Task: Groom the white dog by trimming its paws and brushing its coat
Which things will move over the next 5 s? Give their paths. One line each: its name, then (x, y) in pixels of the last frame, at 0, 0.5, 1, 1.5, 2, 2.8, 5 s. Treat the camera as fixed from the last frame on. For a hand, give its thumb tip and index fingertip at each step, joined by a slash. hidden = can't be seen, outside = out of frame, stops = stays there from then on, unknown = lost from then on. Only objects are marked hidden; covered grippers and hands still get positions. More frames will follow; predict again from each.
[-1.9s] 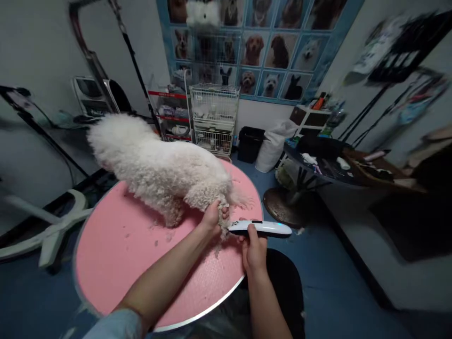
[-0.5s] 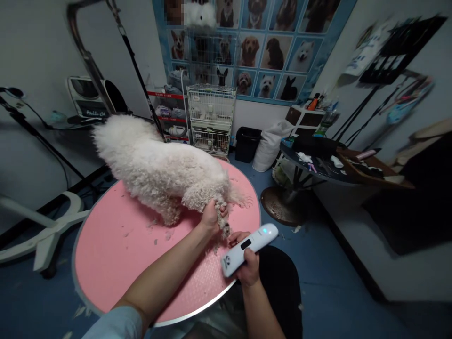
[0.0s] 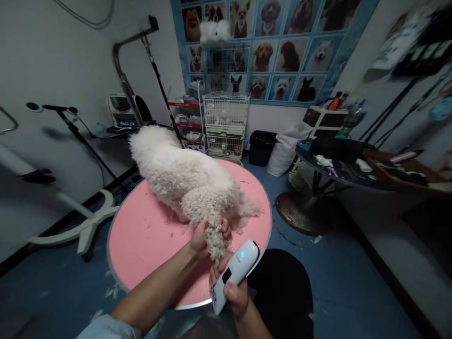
white and black pet clipper: (234, 272) (215, 277) (255, 250) (248, 254) (252, 246) (256, 250) (255, 251)
fluffy white dog: (189, 180) (193, 180) (186, 179) (187, 174) (188, 175) (190, 170) (187, 171)
left hand: (217, 215)/(217, 224) (214, 217)/(212, 236) (210, 218)/(204, 227) (208, 208)/(201, 216) (208, 206)/(201, 214) (212, 195)/(207, 205) (211, 198)/(207, 207)
right hand: (226, 284)/(220, 268) (207, 283)/(209, 275) (248, 247)/(247, 240) (240, 254)/(244, 240) (243, 247)/(244, 235) (237, 245)/(245, 234) (239, 249)/(248, 235)

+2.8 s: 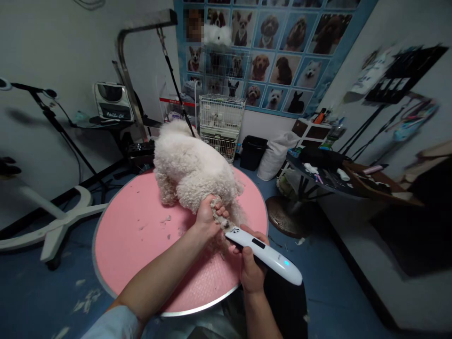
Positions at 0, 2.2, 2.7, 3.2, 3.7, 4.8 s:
white and black pet clipper: (263, 251) (262, 253) (260, 234) (261, 234) (259, 268) (247, 260)
right hand: (246, 246)/(250, 236) (247, 251)/(253, 237) (249, 238)/(249, 226) (255, 240)/(252, 224) (237, 261)/(240, 246) (232, 257)/(232, 241)

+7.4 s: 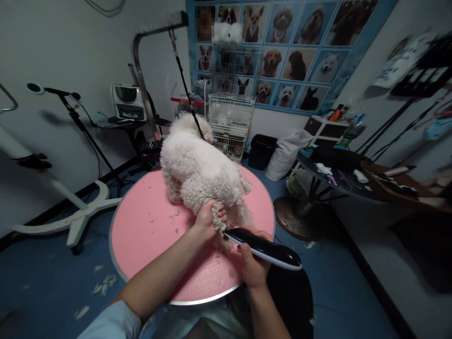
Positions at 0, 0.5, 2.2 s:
white and black pet clipper: (262, 249) (259, 238) (270, 247)
left hand: (220, 202)/(217, 208) (217, 202)/(213, 208) (238, 217)/(239, 218)
right hand: (241, 242)/(253, 234) (248, 240)/(251, 233) (263, 244)/(262, 238)

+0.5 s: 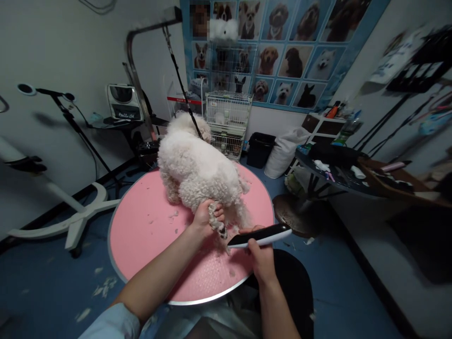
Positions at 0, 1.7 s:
white and black pet clipper: (259, 236) (270, 245)
left hand: (217, 202)/(213, 208) (237, 216)/(238, 217)
right hand: (248, 238)/(251, 232) (263, 243)/(262, 236)

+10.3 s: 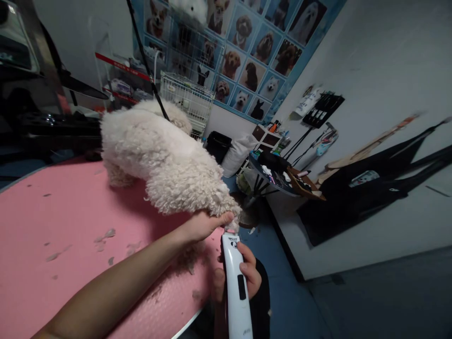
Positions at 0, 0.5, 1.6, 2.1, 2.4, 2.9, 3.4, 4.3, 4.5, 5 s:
white and black pet clipper: (237, 285) (223, 282) (225, 273) (225, 269) (250, 247) (247, 262) (247, 251) (244, 223) (256, 235) (227, 241)
fluffy white dog: (167, 158) (167, 158) (160, 154) (160, 153) (161, 152) (164, 152) (168, 153) (174, 149) (178, 149) (185, 161)
left hand: (235, 213)/(230, 213) (232, 210)/(230, 208) (229, 202)/(229, 202) (227, 203)/(227, 197) (225, 204)/(225, 203) (224, 202)/(221, 201) (220, 202)/(217, 202) (194, 184)/(193, 186) (184, 169)/(191, 181) (182, 191)/(180, 199)
right hand: (221, 267)/(240, 265) (208, 264)/(231, 261) unknown

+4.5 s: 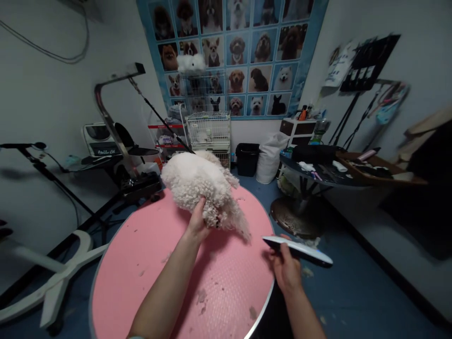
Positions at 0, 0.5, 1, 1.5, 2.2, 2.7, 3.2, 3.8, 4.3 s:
white and black pet clipper: (298, 250) (258, 260) (255, 253) (266, 254) (250, 266) (261, 247) (252, 238) (248, 230) (245, 248)
fluffy white dog: (197, 182) (206, 188) (208, 187) stops
left hand: (206, 196)/(214, 205) (211, 214)/(209, 222) (213, 213)/(209, 219) stops
right hand: (283, 240)/(282, 235) (244, 263)/(248, 249) (241, 258)/(244, 242) (249, 248)/(250, 239) (229, 254)/(238, 244) (246, 247)/(252, 235) (243, 241)/(243, 232) (239, 238)/(240, 229) (229, 255)/(233, 239)

